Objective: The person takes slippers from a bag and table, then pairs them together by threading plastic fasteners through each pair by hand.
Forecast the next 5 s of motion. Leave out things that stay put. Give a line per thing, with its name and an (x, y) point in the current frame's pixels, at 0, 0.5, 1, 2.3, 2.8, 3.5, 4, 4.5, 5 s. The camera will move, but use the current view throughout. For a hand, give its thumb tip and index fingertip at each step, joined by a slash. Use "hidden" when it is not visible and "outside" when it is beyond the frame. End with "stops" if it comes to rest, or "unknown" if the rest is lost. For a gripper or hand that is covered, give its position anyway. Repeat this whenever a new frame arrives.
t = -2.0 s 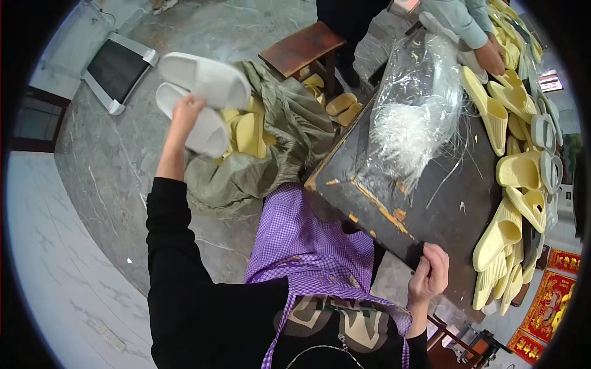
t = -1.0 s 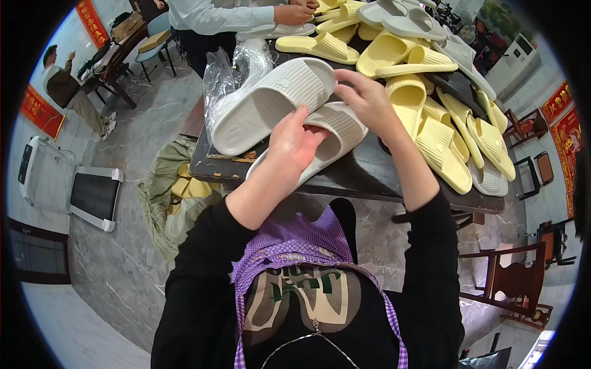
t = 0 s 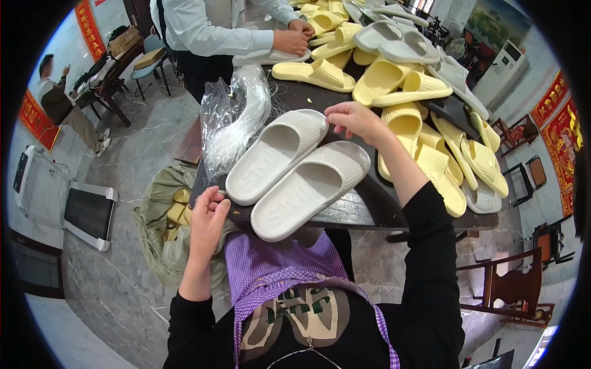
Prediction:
light grey slipper: (275, 155) (277, 142) (279, 162) (270, 161) (270, 161) (293, 145) (312, 250) (157, 182) (195, 175)
light grey slipper: (310, 189) (310, 189) (310, 189) (310, 189) (310, 189) (337, 176) (268, 188) (141, 197) (178, 155)
left hand: (227, 203)/(218, 187) (235, 204)/(233, 189) (241, 203)/(242, 188) (205, 257)/(203, 254) (215, 179)/(205, 163) (273, 129)/(269, 122) (266, 188)/(276, 169) (141, 204)/(143, 198) (176, 162)/(176, 161)
right hand: (328, 119)/(325, 116) (319, 105)/(315, 103) (327, 115)/(321, 111) (383, 132)/(382, 127) (360, 190)/(375, 153) (385, 152)/(373, 124) (305, 149)/(297, 113) (237, 201)/(219, 170) (315, 200)/(311, 181)

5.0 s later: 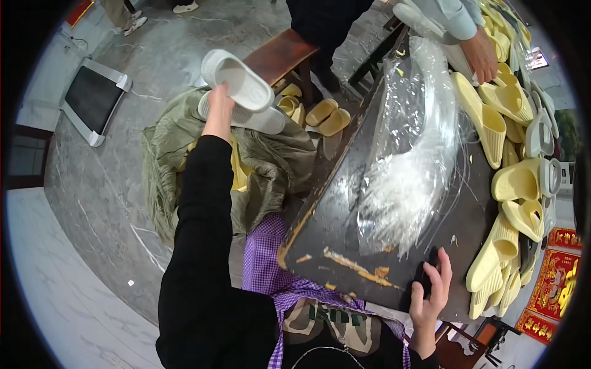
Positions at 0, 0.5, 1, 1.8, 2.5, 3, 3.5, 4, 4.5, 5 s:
light grey slipper: (249, 117) (245, 114) (235, 121) stops
light grey slipper: (237, 80) (260, 81) stops
yellow slipper: hidden hidden hidden hidden (126, 68) (451, 271) (464, 268) (447, 284) (453, 258) (453, 258)
yellow slipper: hidden hidden hidden (228, 153) (163, 161) (498, 303) (452, 286) (496, 258) (438, 286) (438, 286)
left hand: (226, 82)/(224, 80) (214, 97)/(213, 99) (231, 167)/(230, 168) (238, 163)/(221, 157) (142, 165)/(146, 132) (463, 302)/(497, 293) (419, 314)/(457, 295) (406, 313)/(425, 298) (441, 251)/(450, 239) (448, 138)/(452, 99)
right hand: (418, 284)/(428, 267) (416, 286)/(427, 268) (420, 289)/(432, 274) (417, 286)/(429, 270) (418, 293)/(436, 276) (449, 294)/(469, 262) (467, 286)/(465, 262) (524, 243)/(530, 232) (486, 175)/(485, 162) (462, 107)/(461, 111)

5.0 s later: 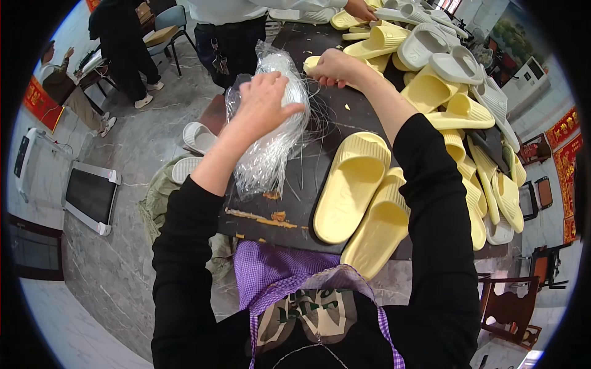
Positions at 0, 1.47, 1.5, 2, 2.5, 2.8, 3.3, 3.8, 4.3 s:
thin clear plastic fastener: hidden (386, 203) (385, 205) (376, 217) (412, 237) (406, 228) (394, 209) (388, 194) (398, 185)
left hand: (297, 105)/(284, 80) (378, 196)/(384, 196) (381, 197)/(388, 198) (373, 200)/(380, 200) (352, 187)/(360, 189) (300, 124)/(322, 121) (381, 212)/(378, 211) (368, 225)/(360, 231) (377, 212)/(374, 217)
right hand: (314, 78)/(319, 81) (400, 204)/(399, 206) (393, 210)/(393, 211) (375, 231)/(376, 235) (436, 253)/(434, 253) (422, 259)/(421, 256) (412, 212)/(407, 207) (414, 177)/(411, 172) (409, 173)/(402, 173)

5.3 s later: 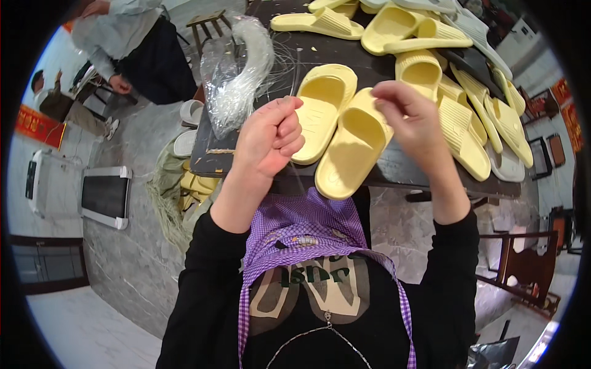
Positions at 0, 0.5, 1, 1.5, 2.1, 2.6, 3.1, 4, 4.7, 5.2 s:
thin clear plastic fastener: (297, 138) (317, 142) (335, 146) (358, 137) (372, 112) (362, 112) (371, 103) (373, 101) (352, 86) hidden
left hand: (300, 109)/(303, 118) (257, 55)/(264, 58) (311, 118)/(317, 124) (361, 129)/(360, 135) (342, 126)/(336, 129) (326, 137)/(320, 140) (345, 124)/(337, 128) (364, 117)/(357, 119) (320, 88)/(328, 94) (328, 88)/(335, 98)
right hand: (386, 100)/(379, 93) (398, 124)/(390, 123) (356, 136)/(346, 144) (355, 141)/(354, 156) (397, 104)/(390, 106) (387, 97)/(383, 96) (384, 100)/(377, 101) (378, 80)/(374, 82) (374, 76)/(370, 77) (377, 73)/(374, 73)

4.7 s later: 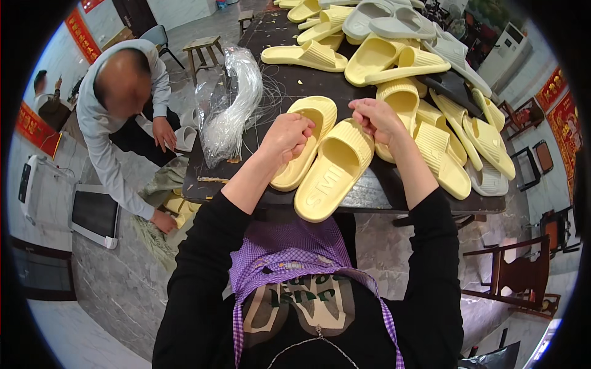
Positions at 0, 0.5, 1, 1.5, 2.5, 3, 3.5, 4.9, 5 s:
yellow slipper: (305, 140) (305, 140) (301, 139) (296, 143) (296, 144) (296, 142) (295, 142) stops
left hand: (305, 121)/(312, 127) (312, 121)/(318, 130) (311, 119)/(311, 120) (304, 124)/(301, 129) (303, 124)/(303, 127) (304, 125)/(303, 128) (304, 123)/(302, 126) (293, 136)/(296, 135) (295, 135)/(297, 134)
right hand: (355, 107)/(352, 108) (358, 104)/(355, 104) (330, 102)/(331, 104) (332, 111)/(329, 112) (326, 104)/(325, 101) (322, 111)/(324, 110) (322, 111)/(323, 110) (339, 112)/(339, 111) (339, 113)/(338, 112)

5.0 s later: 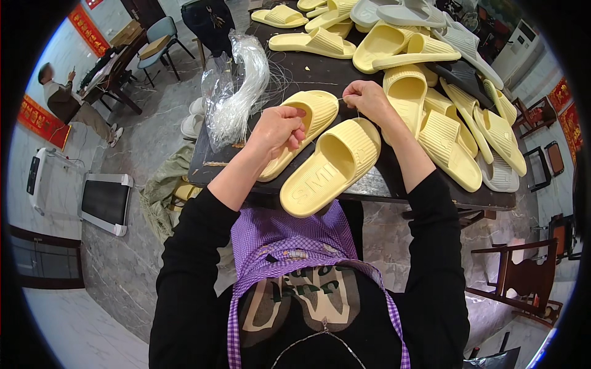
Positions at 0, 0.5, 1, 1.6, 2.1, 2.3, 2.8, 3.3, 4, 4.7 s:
thin clear plastic fastener: (337, 103) hidden hidden hidden hidden hidden hidden (328, 88) (323, 90) (329, 87)
left hand: (301, 120)/(304, 119) (307, 115)/(310, 121) (307, 119)/(312, 118) (315, 119)/(325, 107) (322, 116)/(332, 107) (322, 116)/(331, 108) (324, 118)/(332, 110) (298, 110)/(302, 104) (319, 94)/(314, 92) (325, 92)/(325, 94)
right hand: (346, 99)/(346, 98) (341, 95)/(340, 101) (336, 101)/(342, 104) (334, 109)/(328, 112) (328, 114)/(321, 116) (328, 113)/(324, 114) (329, 114)/(331, 118) (345, 82)/(345, 85) (327, 83)/(327, 81) (337, 86)/(335, 88)

